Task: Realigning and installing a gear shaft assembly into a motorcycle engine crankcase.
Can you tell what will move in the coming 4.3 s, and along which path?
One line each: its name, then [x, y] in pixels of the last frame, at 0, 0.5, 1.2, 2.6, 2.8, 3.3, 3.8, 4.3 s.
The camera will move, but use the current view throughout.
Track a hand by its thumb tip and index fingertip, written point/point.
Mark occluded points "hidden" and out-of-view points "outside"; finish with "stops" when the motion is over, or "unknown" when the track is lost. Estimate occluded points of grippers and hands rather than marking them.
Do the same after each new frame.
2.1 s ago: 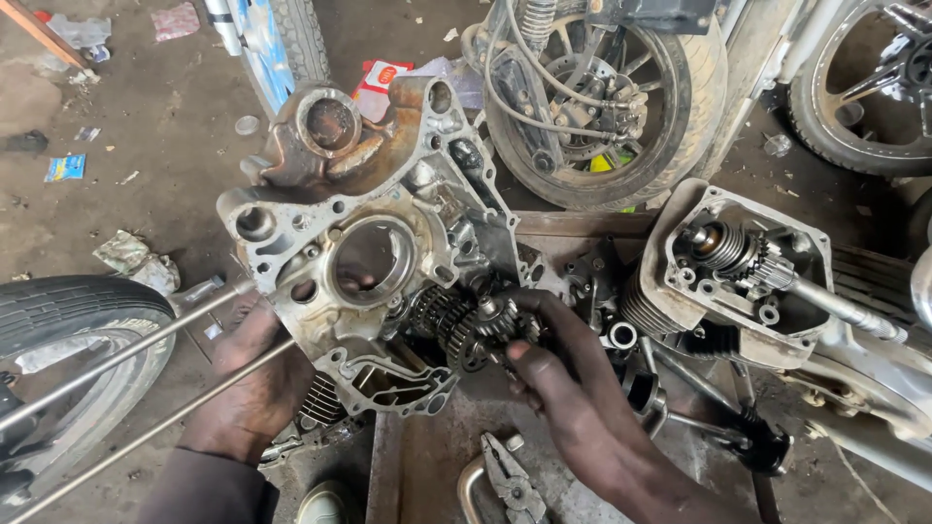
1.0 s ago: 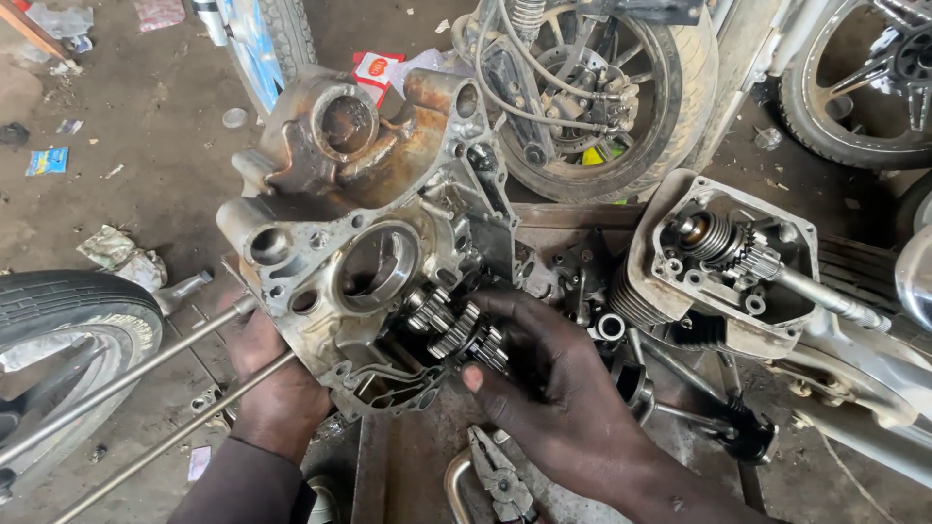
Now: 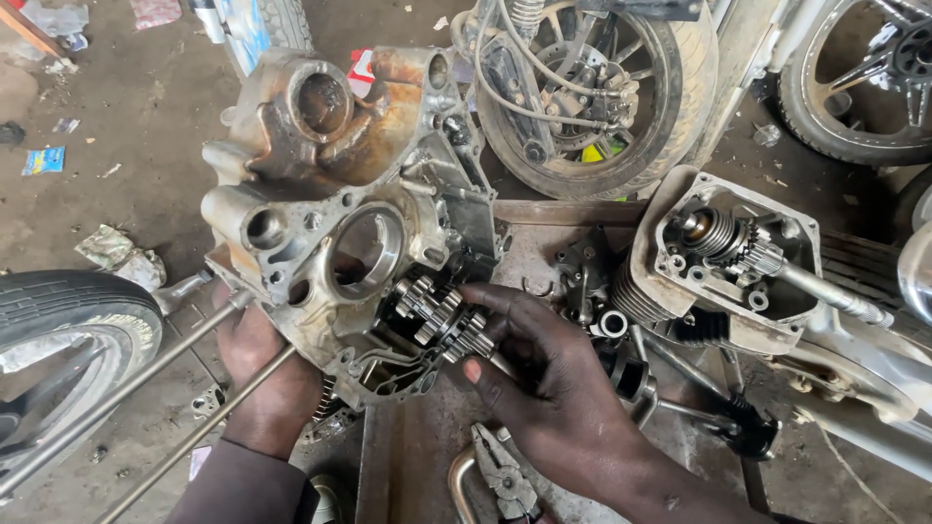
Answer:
left hand: [282, 271]/[283, 249] [251, 281]/[251, 248] [280, 264]/[288, 257] [227, 283]/[289, 229] [234, 273]/[290, 226] [292, 281]/[267, 222] [262, 288]/[288, 244] [307, 301]/[301, 270]
right hand: [467, 364]/[458, 294] [473, 360]/[465, 294] [449, 363]/[442, 303] [439, 332]/[477, 339] [441, 335]/[481, 330] [440, 338]/[474, 337] [464, 378]/[466, 341] [464, 341]/[473, 348]

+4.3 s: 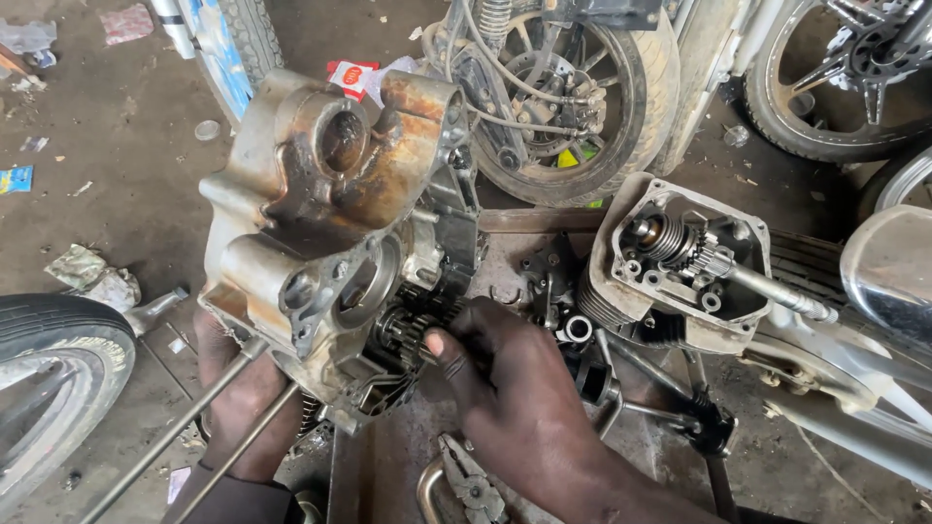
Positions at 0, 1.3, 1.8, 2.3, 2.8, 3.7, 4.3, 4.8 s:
left hand: [272, 315]/[265, 285] [193, 311]/[259, 264] [193, 291]/[258, 250] [230, 329]/[258, 267] [202, 315]/[252, 276] [199, 312]/[250, 268] [204, 347]/[249, 331] [181, 310]/[244, 275]
right hand: [429, 350]/[439, 356] [457, 303]/[445, 365] [485, 281]/[490, 251] [489, 260]/[450, 242] [469, 295]/[413, 289] [428, 385]/[414, 320] [422, 371]/[416, 314] [399, 367]/[409, 311]

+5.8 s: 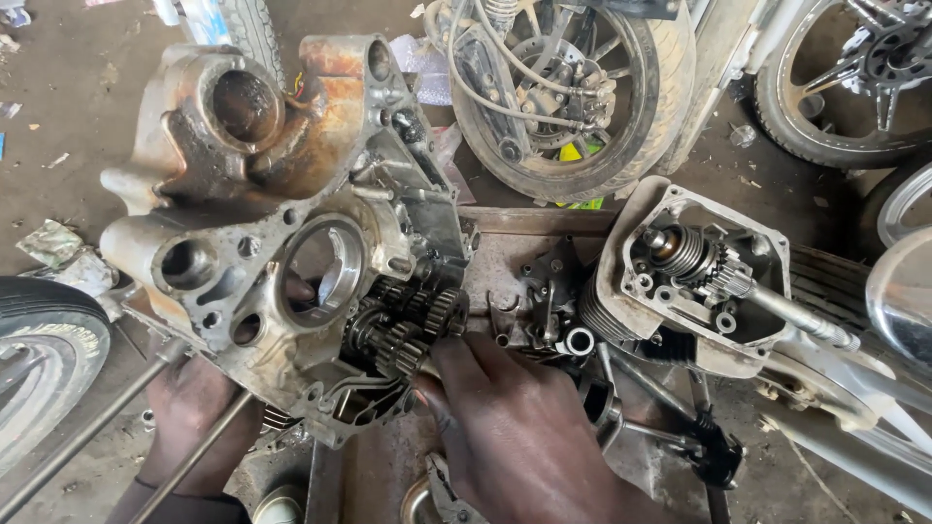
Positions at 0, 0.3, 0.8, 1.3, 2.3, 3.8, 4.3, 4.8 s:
left hand: [154, 324]/[208, 290] [166, 320]/[229, 266] [161, 319]/[216, 276] [233, 330]/[214, 308] [259, 330]/[240, 306] [196, 305]/[229, 263] [175, 304]/[227, 277] [178, 304]/[221, 272]
right hand: [428, 387]/[444, 382] [433, 331]/[431, 398] [407, 372]/[438, 378] [428, 325]/[436, 385] [450, 322]/[432, 282] [409, 377]/[401, 326] [413, 376]/[404, 337] [439, 381]/[405, 338]

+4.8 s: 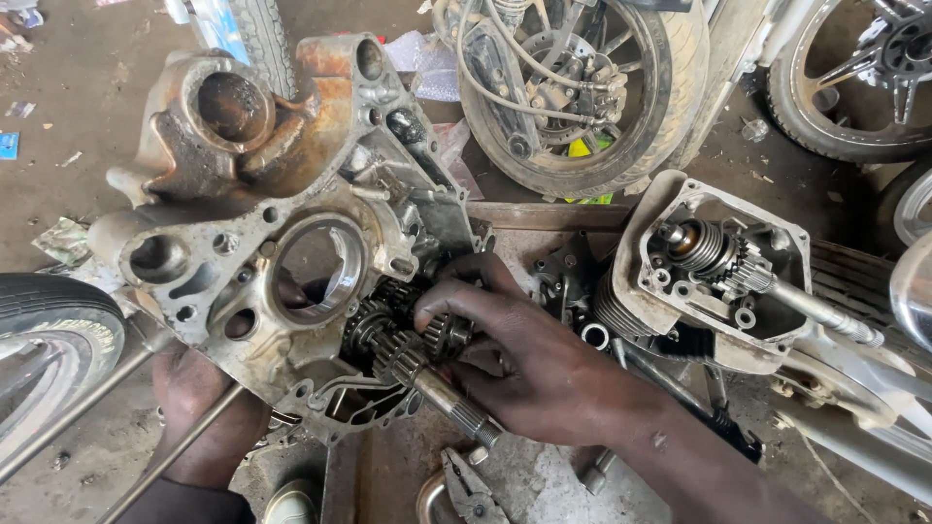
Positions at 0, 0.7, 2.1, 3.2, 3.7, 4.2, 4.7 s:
left hand: [190, 302]/[232, 270] [201, 307]/[228, 262] [233, 317]/[265, 285] [270, 313]/[281, 255] [284, 264]/[289, 235] [236, 281]/[247, 239] [227, 295]/[236, 264]
right hand: [449, 378]/[414, 335] [445, 382]/[410, 320] [459, 353]/[422, 338] [452, 361]/[418, 334] [460, 356]/[415, 343] [442, 355]/[410, 325] [405, 416]/[403, 301]

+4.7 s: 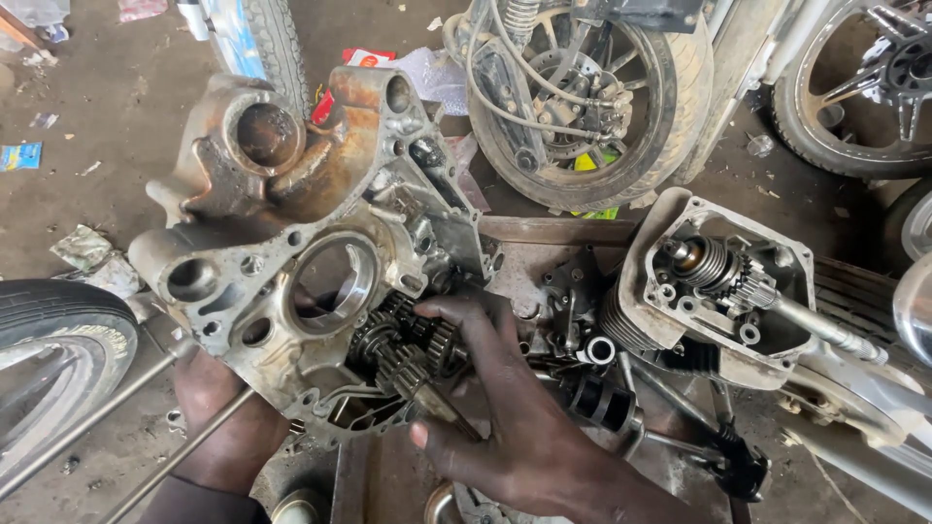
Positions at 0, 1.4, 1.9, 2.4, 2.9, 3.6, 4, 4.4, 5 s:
left hand: [245, 307]/[254, 277] [190, 280]/[263, 249] [219, 315]/[248, 289] [243, 320]/[245, 290] [248, 323]/[257, 279] [254, 304]/[270, 269] [277, 277]/[285, 254] [312, 284]/[314, 266] [266, 307]/[267, 276]
right hand: [418, 431]/[416, 316] [420, 441]/[426, 324] [415, 408]/[458, 465] [410, 386]/[464, 449] [399, 406]/[460, 366] [434, 426]/[440, 313] [439, 418]/[429, 349] [442, 422]/[424, 351] [426, 426]/[422, 335]

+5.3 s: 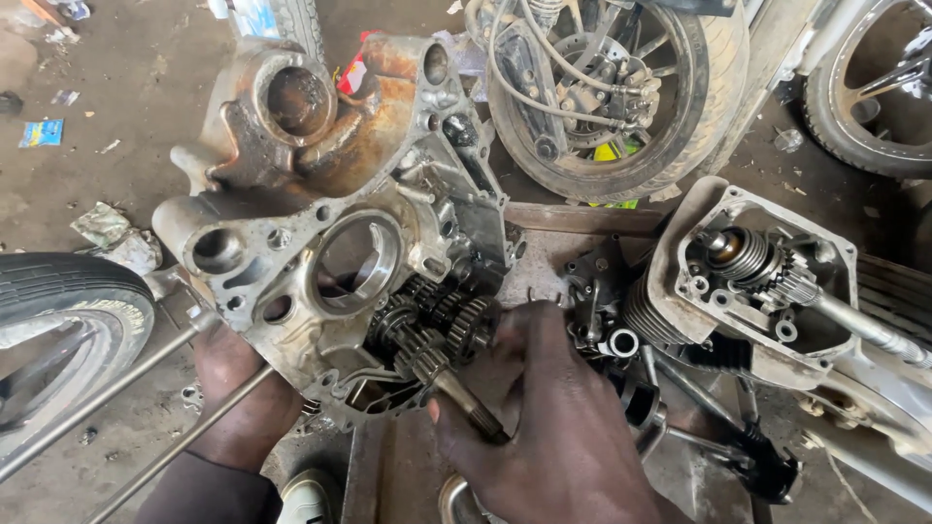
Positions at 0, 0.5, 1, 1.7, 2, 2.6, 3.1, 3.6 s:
left hand: [272, 290]/[277, 255] [278, 296]/[289, 263] [275, 306]/[277, 290] [263, 287]/[278, 250] [260, 270]/[266, 251] [260, 280]/[297, 254] [266, 324]/[306, 274] [173, 240]/[307, 201]
right hand: [438, 410]/[492, 350] [438, 378]/[472, 418] [447, 411]/[463, 434] [476, 339]/[480, 391] [446, 326]/[464, 291] [465, 308]/[478, 292] [466, 312]/[457, 301] [466, 312]/[461, 299]

